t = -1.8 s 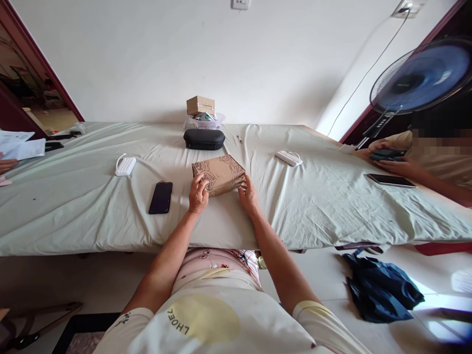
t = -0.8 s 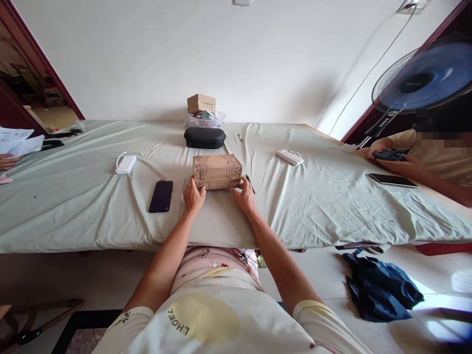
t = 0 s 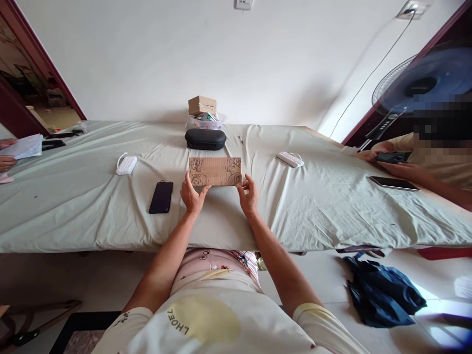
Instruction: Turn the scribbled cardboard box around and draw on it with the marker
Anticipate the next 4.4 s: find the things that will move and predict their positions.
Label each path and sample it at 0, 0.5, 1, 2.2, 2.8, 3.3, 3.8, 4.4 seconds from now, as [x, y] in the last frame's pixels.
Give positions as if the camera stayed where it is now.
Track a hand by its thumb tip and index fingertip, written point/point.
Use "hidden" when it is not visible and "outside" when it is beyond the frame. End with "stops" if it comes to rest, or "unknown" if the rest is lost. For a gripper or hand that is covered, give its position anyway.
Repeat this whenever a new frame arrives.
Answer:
left hand: [208, 183]/[187, 172] [195, 187]/[194, 185] [199, 189]/[192, 180] [204, 186]/[192, 176] [215, 190]/[209, 178] [215, 190]/[214, 179] [211, 189]/[214, 180] [205, 195]/[198, 189]
right hand: [237, 184]/[243, 173] [235, 190]/[235, 182] [232, 192]/[238, 177] [223, 193]/[232, 176] [225, 192]/[219, 187] [216, 197]/[211, 184] [230, 187]/[232, 178] [231, 196]/[229, 190]

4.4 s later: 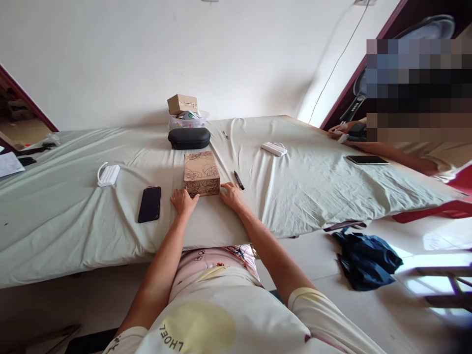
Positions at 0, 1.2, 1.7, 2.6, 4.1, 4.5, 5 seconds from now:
scribbled cardboard box: [201, 173] [204, 167] [203, 167] [206, 170] [212, 170] [205, 171] [203, 173]
left hand: [196, 195]/[188, 190] [197, 186]/[185, 175] [191, 185]/[187, 176] [195, 185]/[192, 179] [196, 190]/[196, 191] [186, 185]/[186, 182] [186, 186]/[188, 177]
right hand: [221, 192]/[219, 187] [216, 190]/[214, 193] [218, 184]/[223, 174] [215, 191]/[219, 194] [229, 179]/[229, 171] [225, 181]/[224, 179] [220, 187]/[222, 173]

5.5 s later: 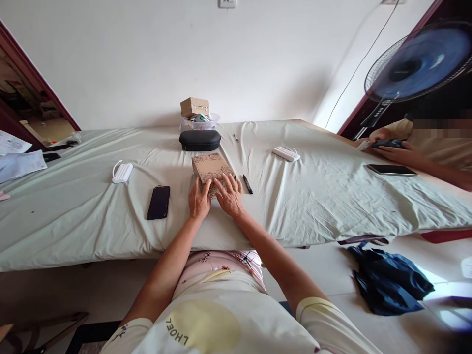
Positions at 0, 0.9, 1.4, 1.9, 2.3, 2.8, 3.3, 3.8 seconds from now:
left hand: [207, 193]/[209, 180] [218, 194]/[200, 181] [205, 192]/[209, 184] [198, 189]/[202, 181] [200, 191]/[198, 177] [220, 199]/[220, 188] [212, 196]/[214, 184] [198, 188]/[195, 183]
right hand: [217, 193]/[213, 180] [221, 196]/[212, 189] [221, 194]/[211, 185] [236, 190]/[236, 175] [234, 191]/[236, 174] [228, 187]/[232, 176] [224, 190]/[221, 180] [231, 185]/[228, 178]

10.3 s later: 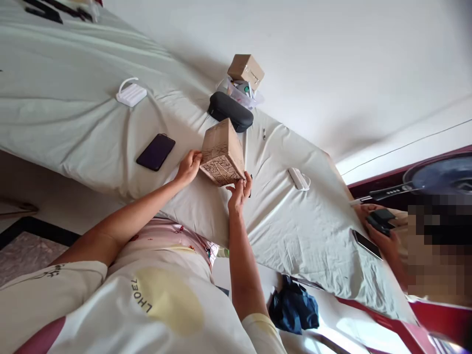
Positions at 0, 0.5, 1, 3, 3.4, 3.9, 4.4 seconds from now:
scribbled cardboard box: [222, 154] [229, 146] [230, 140] [232, 150] [231, 164] [229, 156] [227, 146]
left hand: [200, 153]/[202, 154] [218, 151]/[217, 141] [222, 176]/[210, 145] [199, 182]/[206, 161] [197, 191]/[201, 175] unknown
right hand: [242, 179]/[245, 171] [225, 182]/[226, 185] [237, 180]/[249, 168] unknown

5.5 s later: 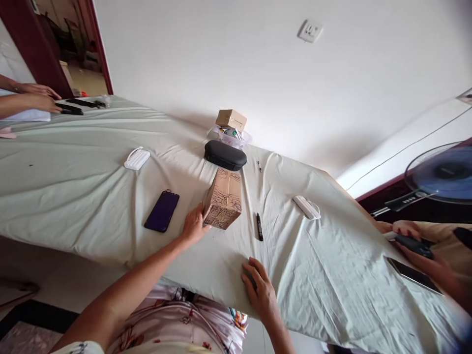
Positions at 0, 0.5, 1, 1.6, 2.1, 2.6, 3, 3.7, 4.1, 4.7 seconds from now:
left hand: [208, 224]/[205, 202] [186, 257]/[190, 241] [176, 269]/[182, 252] [166, 276]/[177, 257] [149, 279]/[158, 268] [122, 243]/[129, 232] [119, 244]/[127, 232] [124, 243]/[129, 236] [199, 225]/[196, 210] [212, 209]/[211, 198]
right hand: [247, 273]/[243, 264] [250, 302]/[246, 287] [246, 302]/[245, 287] [244, 306]/[242, 292] [267, 314]/[262, 305] [293, 291]/[285, 286] [295, 292]/[286, 288] [215, 205]/[217, 200] [229, 204]/[228, 201] [242, 217]/[241, 217]

